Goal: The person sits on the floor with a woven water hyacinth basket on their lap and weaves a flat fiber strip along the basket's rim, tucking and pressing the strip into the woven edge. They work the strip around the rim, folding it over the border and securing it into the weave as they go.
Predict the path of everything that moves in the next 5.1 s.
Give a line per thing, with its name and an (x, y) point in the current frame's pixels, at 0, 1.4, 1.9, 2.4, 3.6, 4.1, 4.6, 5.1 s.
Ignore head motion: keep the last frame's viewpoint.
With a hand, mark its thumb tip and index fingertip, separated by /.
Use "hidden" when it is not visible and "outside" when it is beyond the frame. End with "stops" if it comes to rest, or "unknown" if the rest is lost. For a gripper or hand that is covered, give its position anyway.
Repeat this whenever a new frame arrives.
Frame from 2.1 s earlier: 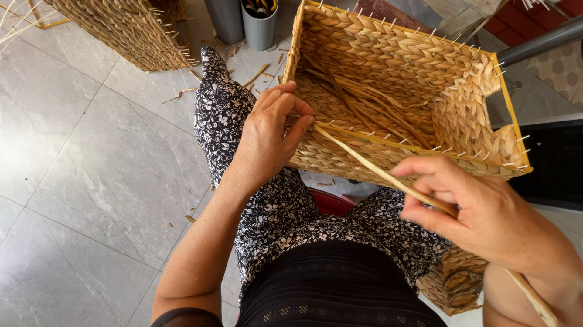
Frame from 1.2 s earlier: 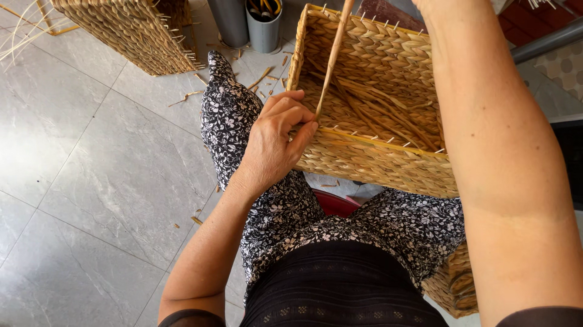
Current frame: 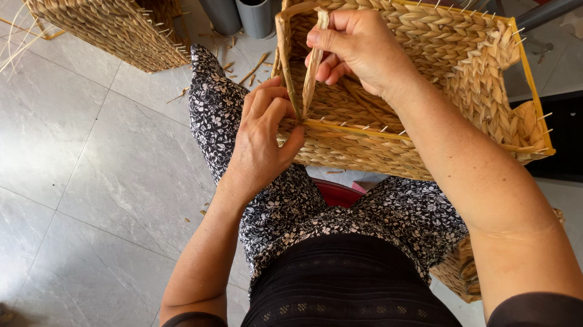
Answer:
flat water hyacinth fiber strip: (305, 7) (285, 20) (287, 23) (294, 71) (405, 246) (388, 150) (374, 71) (361, 3)
left hand: (297, 128)/(293, 114) (296, 113)/(290, 111) (296, 109)/(292, 109) (300, 113)/(290, 110) (294, 115)/(302, 111) (300, 112)/(301, 112) (301, 113)/(304, 111) (303, 115)/(294, 112)
right hand: (313, 35)/(312, 44) (320, 57)/(334, 46) (304, 130)/(310, 124) (319, 178)/(329, 179) (380, 243)/(353, 221) unknown

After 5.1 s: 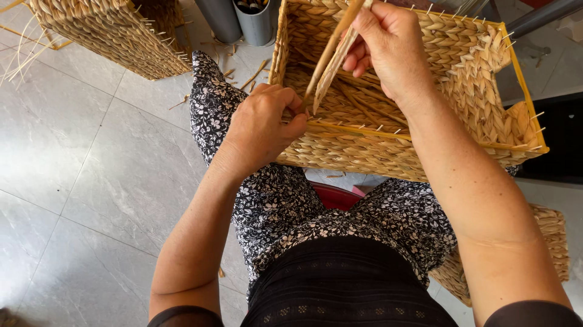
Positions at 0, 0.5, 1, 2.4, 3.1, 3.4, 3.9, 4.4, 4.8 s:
flat water hyacinth fiber strip: (355, 9) (348, 11) (341, 15) (345, 236) (356, 221) (327, 232) outside (380, 15) (352, 25)
left hand: (300, 117)/(292, 115) (302, 130)/(298, 119) (299, 131)/(294, 112) (303, 109)/(291, 112) (296, 124)/(301, 115) (290, 127)/(308, 112) (308, 122)/(305, 111) (310, 118)/(306, 112) (307, 127)/(304, 114)
right hand: (360, 7)/(346, 26) (354, 12)/(343, 35) (344, 23)/(336, 43) (381, 292)/(369, 289) (346, 217)/(336, 198) (311, 235)/(302, 207) outside outside/(391, 7) (354, 27)/(339, 42)

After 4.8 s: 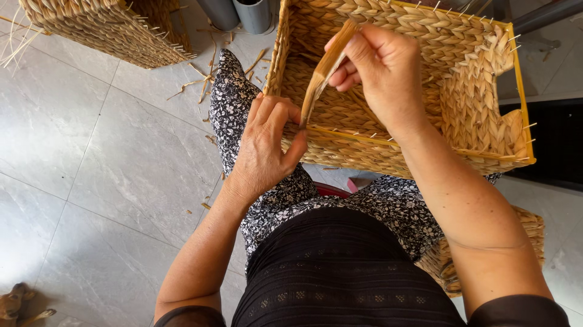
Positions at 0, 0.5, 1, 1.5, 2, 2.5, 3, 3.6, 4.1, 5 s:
flat water hyacinth fiber strip: (346, 30) (337, 39) (324, 38) (323, 36) (304, 56) (323, 213) (396, 231) (432, 140) (383, 89) (329, 33)
left hand: (300, 130)/(296, 119) (297, 133)/(292, 115) (298, 129)/(292, 120) (298, 127)/(293, 119) (299, 119)/(295, 117) (301, 119)/(297, 117) (300, 123)/(298, 117) (306, 130)/(310, 119) (306, 126)/(310, 117) (306, 132)/(300, 118)
right hand: (347, 34)/(333, 46) (336, 46)/(326, 62) (328, 43)/(318, 60) (323, 62)/(323, 65) (304, 133)/(308, 127) (340, 259)/(333, 253) (352, 211)/(345, 199) (363, 151)/(342, 145) unknown

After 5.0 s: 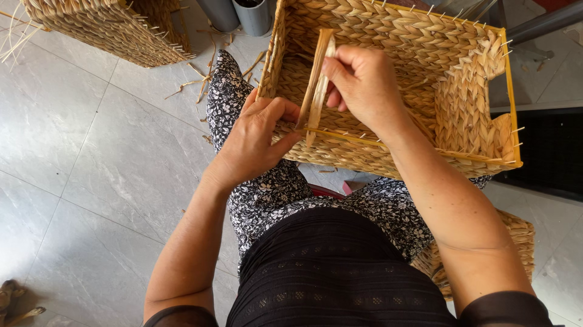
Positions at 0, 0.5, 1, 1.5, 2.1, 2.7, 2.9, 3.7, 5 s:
flat water hyacinth fiber strip: (325, 36) (322, 49) (324, 212) (369, 225) (355, 25) (349, 45) (351, 44) (323, 55) (383, 205)
left hand: (300, 133)/(295, 119) (300, 117)/(295, 118) (301, 114)/(296, 119) (298, 126)/(303, 121) (307, 125)/(306, 119) (308, 133)/(303, 123) (305, 131)/(302, 120) (303, 132)/(300, 117) (304, 125)/(305, 124)
right hand: (326, 63)/(320, 73) (310, 146)/(313, 139) (326, 170)/(309, 161) (332, 205)/(326, 193) (355, 22)/outside (350, 39)/(338, 47) (350, 42)/(339, 42) (326, 67)/(326, 77) (351, 189)/(340, 183)

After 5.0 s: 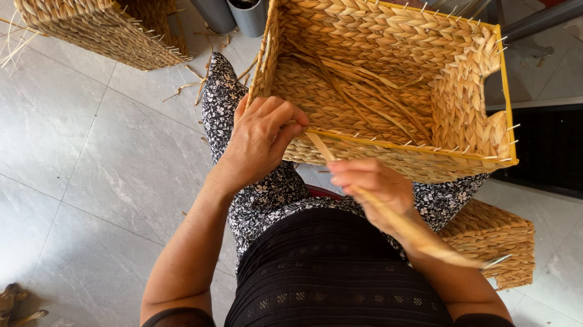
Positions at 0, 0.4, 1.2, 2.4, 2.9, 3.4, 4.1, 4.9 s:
flat water hyacinth fiber strip: (378, 204) (427, 198) (341, 47) (313, 63) (321, 79) (315, 202) (358, 232) (362, 58)
left hand: (299, 125)/(300, 124) (298, 123)/(306, 126) (307, 133)/(304, 125) (305, 140)/(299, 115) (311, 124)/(304, 119) (312, 124)/(303, 121) (304, 132)/(316, 129) (317, 136)/(312, 126)
right hand: (346, 188)/(335, 183) (369, 177)/(358, 169) (338, 43)/(329, 45) (314, 67)/(309, 70) (310, 159)/(312, 148) (328, 175)/(316, 160) (331, 216)/(326, 205) (356, 56)/(350, 54)

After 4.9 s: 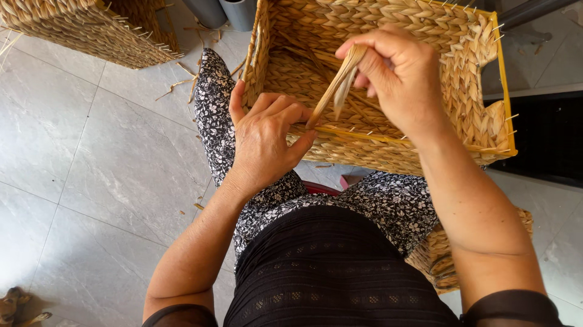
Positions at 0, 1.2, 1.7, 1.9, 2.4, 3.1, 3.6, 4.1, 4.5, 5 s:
flat water hyacinth fiber strip: (355, 51) (320, 84) (320, 176) (320, 180) (350, 216) (352, 47) (337, 56) (328, 76) (325, 101) (322, 185)
left hand: (312, 133)/(307, 122) (307, 118)/(298, 122) (308, 116)/(299, 122) (308, 115)/(298, 120) (299, 128)/(314, 118) (313, 132)/(310, 123) (313, 130)/(310, 118) (310, 135)/(308, 116) (313, 123)/(308, 121) (315, 123)/(308, 123)
right hand: (349, 50)/(343, 47) (316, 161)/(319, 153) (343, 166)/(319, 161) (325, 171)/(310, 165) (341, 210)/(336, 200) (354, 34)/(349, 26) (337, 54)/(329, 52) (325, 82)/(319, 75) (326, 144)/(329, 130) (354, 174)/(346, 168)

